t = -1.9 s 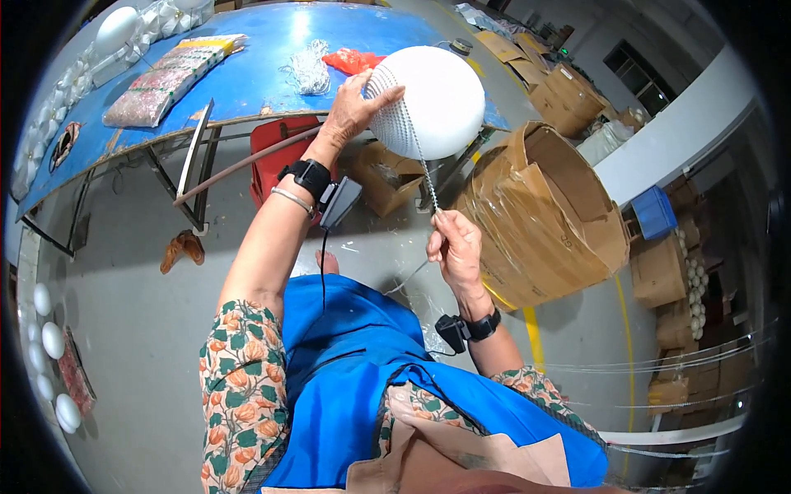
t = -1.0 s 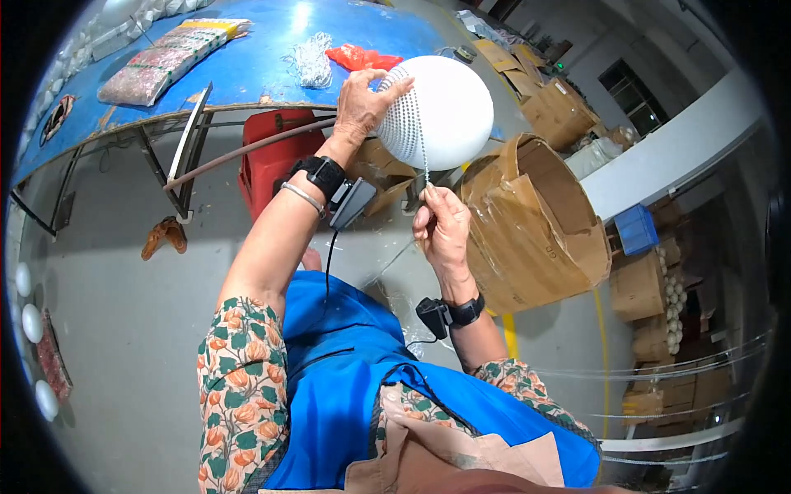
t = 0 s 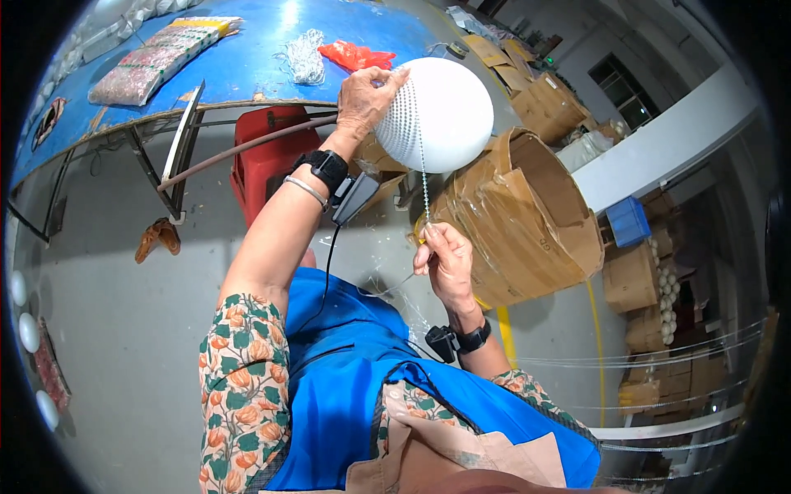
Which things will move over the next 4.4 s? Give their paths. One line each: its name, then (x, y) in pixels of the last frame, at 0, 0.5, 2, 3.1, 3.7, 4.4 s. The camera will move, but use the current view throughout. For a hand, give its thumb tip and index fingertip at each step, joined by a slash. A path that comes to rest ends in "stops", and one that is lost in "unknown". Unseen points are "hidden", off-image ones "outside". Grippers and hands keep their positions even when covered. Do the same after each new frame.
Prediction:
silver bead string: (423, 173) (419, 179) (427, 172) (425, 176) (435, 186) (431, 180)
left hand: (407, 75)/(392, 84) (410, 78)/(389, 67) (415, 85)/(395, 79) (405, 69)/(391, 76) (404, 77)/(387, 71) (400, 70)/(382, 84)

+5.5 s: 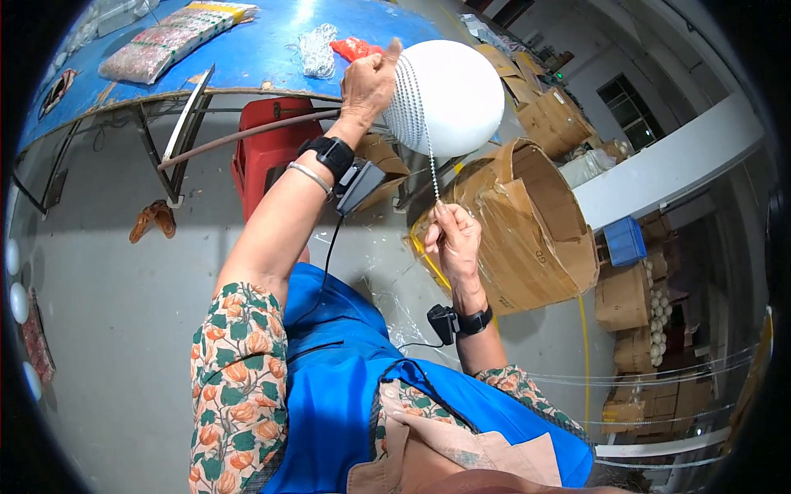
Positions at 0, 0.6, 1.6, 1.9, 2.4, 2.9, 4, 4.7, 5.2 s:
white ball partly wrapped in beads: (444, 99) (443, 98) (431, 88) (428, 91) (431, 97) (428, 95) (432, 95) (427, 98) (423, 100)
silver bead string: (435, 175) (427, 180) (428, 169) (434, 180) (436, 175) (430, 163) (463, 185) (452, 192) (432, 191)
left hand: (406, 54)/(388, 76) (411, 68)/(390, 63) (400, 61)/(375, 68) (399, 50)/(372, 54) (389, 48)/(376, 74) (397, 49)/(370, 58) (380, 37)/(383, 60) (395, 50)/(370, 57) (380, 78)/(373, 62)
right hand: (445, 206)/(432, 218) (436, 221)/(427, 234) (444, 208)/(432, 220) (452, 229)/(438, 240) (451, 216)/(438, 226) (440, 193)/(427, 203) (489, 250)/(476, 260) (473, 257)/(458, 264) (450, 250)/(439, 261)

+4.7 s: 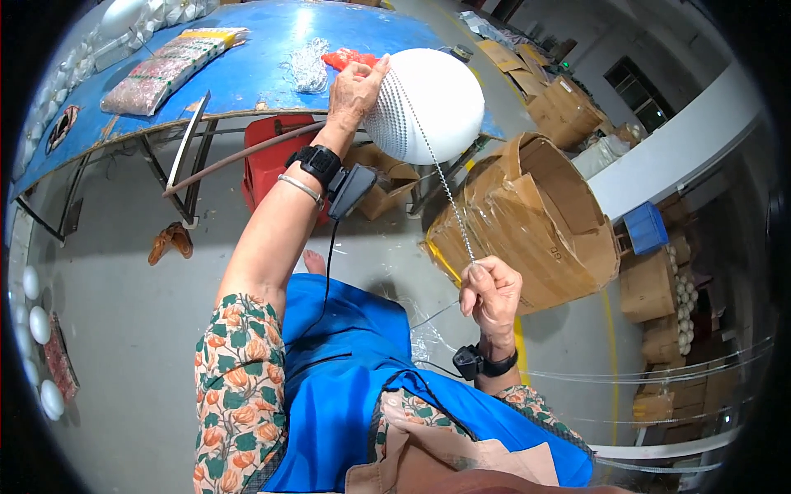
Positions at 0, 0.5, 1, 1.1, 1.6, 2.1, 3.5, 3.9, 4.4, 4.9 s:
white ball partly wrapped in beads: (424, 106) (421, 109) (423, 102) (423, 101) (426, 99) (432, 109) (433, 118) (435, 122) (435, 121) (439, 127)
silver bead string: (452, 204) (436, 202) (480, 201) (481, 203) (446, 203) (442, 201) (429, 187) stops
left hand: (385, 62)/(362, 71) (374, 91)/(367, 75) (390, 107)/(385, 72) (390, 107)/(385, 72) (387, 92)/(369, 65) (392, 85)/(382, 78) (412, 87)/(383, 83) (390, 79)/(389, 96) (401, 94)/(386, 88) (415, 105)/(386, 89)
right hand: (477, 268)/(463, 276) (457, 259)/(448, 270) (523, 281)/(513, 284) (524, 283)/(513, 285) (471, 277)/(460, 284) (457, 256)/(446, 264) (435, 213)/(423, 221) (432, 199)/(420, 208) (444, 212)/(429, 222) (439, 202)/(425, 210)

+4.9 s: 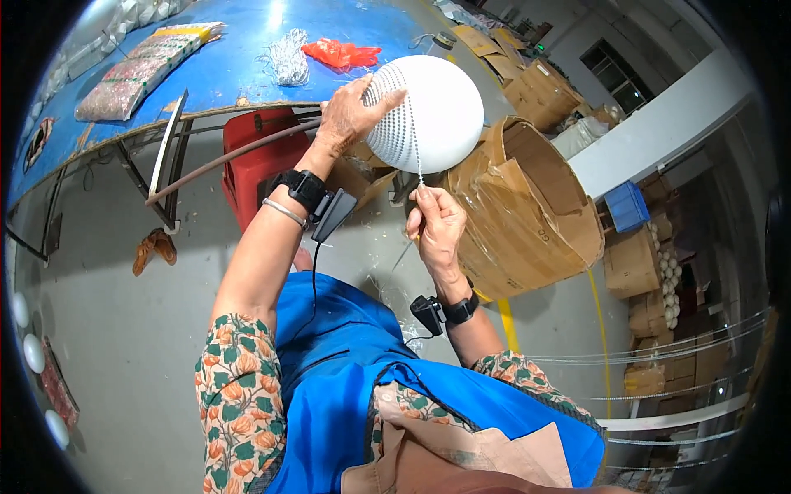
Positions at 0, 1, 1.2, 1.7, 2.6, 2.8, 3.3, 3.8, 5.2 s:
silver bead string: (419, 169) (418, 155) (418, 151) (433, 148) (427, 145) (425, 144) (430, 137) (433, 142) (429, 178)
left hand: (399, 92)/(366, 77) (399, 99)/(377, 80) (405, 106)/(375, 75) (400, 105)/(373, 71) (408, 93)/(381, 66) (406, 96)/(386, 75) (404, 92)/(382, 77) (407, 93)/(387, 75) (410, 82)/(383, 69)
right hand: (426, 190)/(412, 199) (424, 171)/(409, 178) (425, 166)/(409, 175) (440, 159)/(425, 167) unknown

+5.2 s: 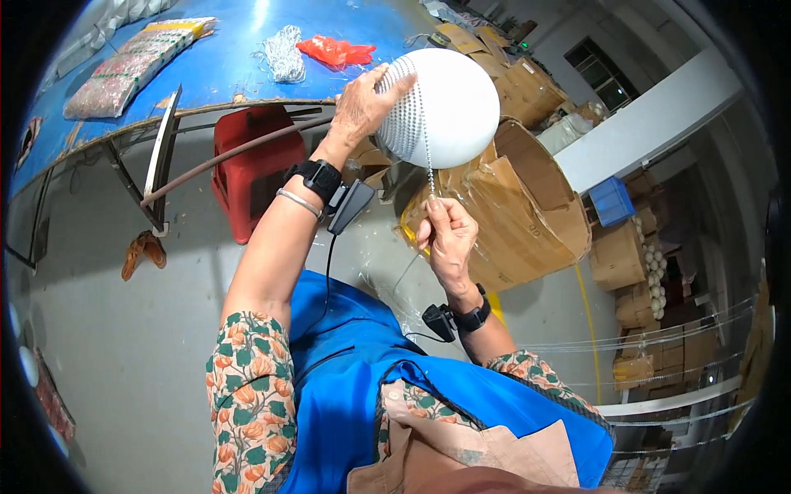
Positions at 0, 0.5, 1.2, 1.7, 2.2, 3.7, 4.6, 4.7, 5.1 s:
white ball partly wrapped in beads: (436, 109) (437, 107) (436, 101) (433, 99) (431, 96) (430, 92) (416, 90) (415, 90) (406, 91)
silver bead string: (430, 174) (430, 163) (426, 170) (427, 155) (432, 159) (446, 175) (428, 157) (426, 155) (436, 143)
left hand: (412, 80)/(382, 67) (413, 66)/(380, 61) (412, 77)/(377, 65) (404, 59)/(380, 61) (401, 67)/(376, 61) (401, 56)/(362, 52) (385, 61)/(364, 65) (384, 60)/(356, 64) (365, 49)/(345, 56)
right hand: (435, 200)/(422, 209) (436, 182)/(421, 190) (430, 196)/(416, 204) (434, 172)/(420, 181) (442, 187)/(430, 193) (464, 224)/(451, 231) unknown

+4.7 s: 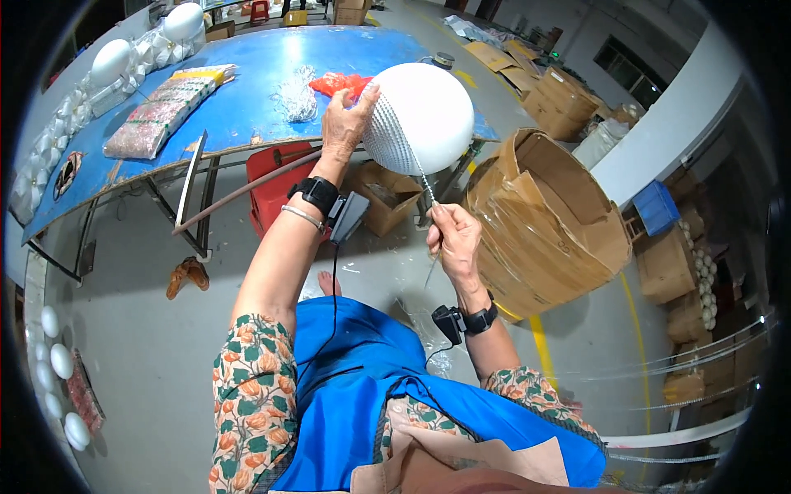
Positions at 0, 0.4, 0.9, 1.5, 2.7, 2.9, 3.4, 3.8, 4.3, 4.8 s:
silver bead string: (425, 182) (423, 169) (428, 163) (414, 173) (431, 191) (431, 194) (430, 196) (429, 198) (430, 189) hidden
left hand: (379, 94)/(359, 100) (361, 86)/(349, 94) (355, 87)/(356, 106) (358, 96)/(348, 96) (382, 87)/(367, 94) (381, 89)/(364, 93) (382, 89)/(365, 94) (384, 97)/(374, 113) (391, 102)/(375, 105) (396, 107)/(368, 102)
right hand: (439, 206)/(429, 216) (437, 187)/(425, 196) (439, 181)/(428, 189) (423, 191)/(414, 197) (447, 230)/(437, 238) (448, 230)/(438, 238) unknown

